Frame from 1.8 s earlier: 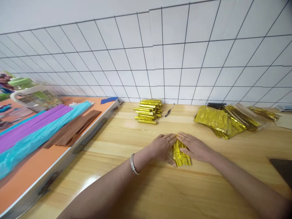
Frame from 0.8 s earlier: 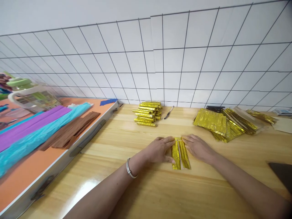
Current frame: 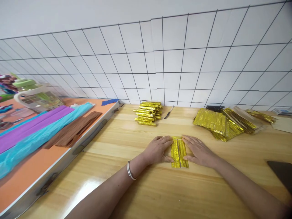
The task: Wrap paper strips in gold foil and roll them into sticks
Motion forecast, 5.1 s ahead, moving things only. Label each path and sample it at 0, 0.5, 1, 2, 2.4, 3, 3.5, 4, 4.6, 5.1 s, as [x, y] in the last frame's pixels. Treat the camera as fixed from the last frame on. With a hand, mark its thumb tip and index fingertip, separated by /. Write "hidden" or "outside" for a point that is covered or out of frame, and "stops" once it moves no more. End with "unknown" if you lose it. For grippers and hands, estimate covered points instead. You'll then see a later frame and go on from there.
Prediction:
left hand: [174, 163]/[175, 142] [173, 170]/[175, 142] [174, 172]/[175, 144] [172, 169]/[173, 170] [171, 169]/[176, 167] [173, 165]/[176, 165] [175, 164]/[176, 164] [174, 160]/[173, 161] [174, 161]/[173, 162] [177, 166]/[176, 163]
right hand: [186, 158]/[183, 139] [188, 165]/[183, 139] [189, 166]/[183, 138] [193, 169]/[184, 163] [193, 167]/[185, 164] [190, 164]/[186, 163] [189, 165]/[186, 164] [188, 162]/[187, 164] stops

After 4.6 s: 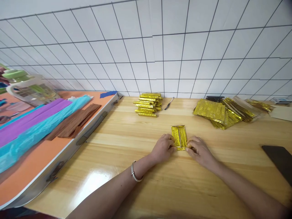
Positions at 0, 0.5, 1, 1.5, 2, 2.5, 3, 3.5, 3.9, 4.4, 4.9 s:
left hand: [176, 148]/[175, 149] [178, 152]/[178, 149] [178, 152]/[178, 152] [175, 150]/[178, 150] [177, 149]/[178, 149] [175, 149]/[175, 150] [174, 147]/[173, 148] [173, 149]/[173, 147] [178, 156]/[179, 155] [178, 160]/[181, 156] [177, 160]/[180, 156]
right hand: [188, 149]/[189, 151] [188, 150]/[188, 150] [185, 153]/[183, 151] [185, 151]/[183, 151] [183, 151]/[181, 150] [182, 149]/[181, 149] [181, 148]/[183, 149] [181, 147]/[182, 149] [181, 147]/[182, 148] [188, 148]/[188, 150] [188, 147]/[190, 150]

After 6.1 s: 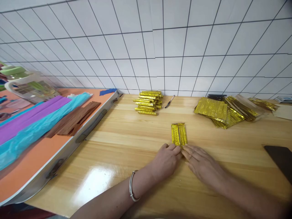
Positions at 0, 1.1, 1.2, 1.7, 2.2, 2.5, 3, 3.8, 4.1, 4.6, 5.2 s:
left hand: [178, 160]/[181, 157] [174, 161]/[181, 155] [174, 161]/[181, 154] [183, 166]/[187, 154] [202, 168]/[197, 148] [197, 168]/[196, 146] [166, 135]/[169, 131] [167, 137]/[171, 131] [168, 135]/[171, 132] [168, 134]/[171, 131] [171, 140]/[176, 128]
right hand: [190, 160]/[183, 150] [191, 163]/[184, 151] [192, 163]/[184, 151] [193, 149]/[187, 142] [200, 144]/[197, 132] [195, 144]/[190, 134] [192, 144]/[189, 134] [190, 137]/[186, 127] [190, 137]/[186, 127] [188, 135]/[185, 127] [178, 141]/[175, 126]

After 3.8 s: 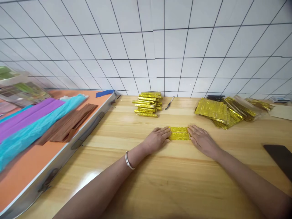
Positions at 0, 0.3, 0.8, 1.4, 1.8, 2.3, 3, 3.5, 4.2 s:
left hand: [170, 139]/[173, 133] [170, 137]/[173, 134] [170, 136]/[173, 133] [174, 142]/[178, 130] [180, 149]/[178, 129] [182, 149]/[178, 129] [170, 138]/[173, 131] [170, 138]/[174, 133] [169, 140]/[173, 136]
right hand: [192, 138]/[188, 129] [192, 139]/[188, 129] [190, 136]/[186, 128] [181, 143]/[177, 128] [180, 145]/[176, 127] [180, 144]/[176, 127] [180, 145]/[175, 128] [181, 143]/[176, 128] [197, 141]/[191, 136]

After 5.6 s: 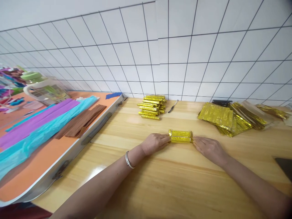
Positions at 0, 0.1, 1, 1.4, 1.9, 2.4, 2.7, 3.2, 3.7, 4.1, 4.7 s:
left hand: [168, 144]/[172, 141] [168, 143]/[172, 141] [169, 143]/[171, 142] [169, 143]/[172, 142] [169, 141]/[171, 142] [168, 139]/[169, 141] [169, 138]/[169, 140] [169, 139]/[167, 139] [168, 140]/[168, 137] [169, 141]/[171, 142] [170, 150]/[174, 147]

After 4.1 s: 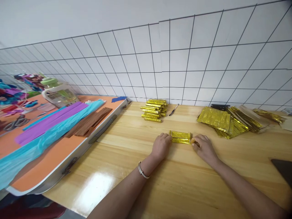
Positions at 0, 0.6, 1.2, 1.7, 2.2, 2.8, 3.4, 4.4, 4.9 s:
left hand: [170, 141]/[172, 142] [170, 150]/[174, 147] [171, 151]/[174, 147] [180, 151]/[180, 145] [179, 152]/[178, 144] [178, 152]/[178, 144] [171, 144]/[170, 145] [168, 141]/[172, 140] [169, 141]/[173, 141]
right hand: [195, 145]/[192, 143] [196, 145]/[191, 143] [196, 151]/[189, 146] [184, 152]/[182, 143] [186, 152]/[184, 143] [185, 152]/[183, 143] [193, 148]/[189, 146] [196, 146]/[191, 143] [195, 144]/[193, 144]

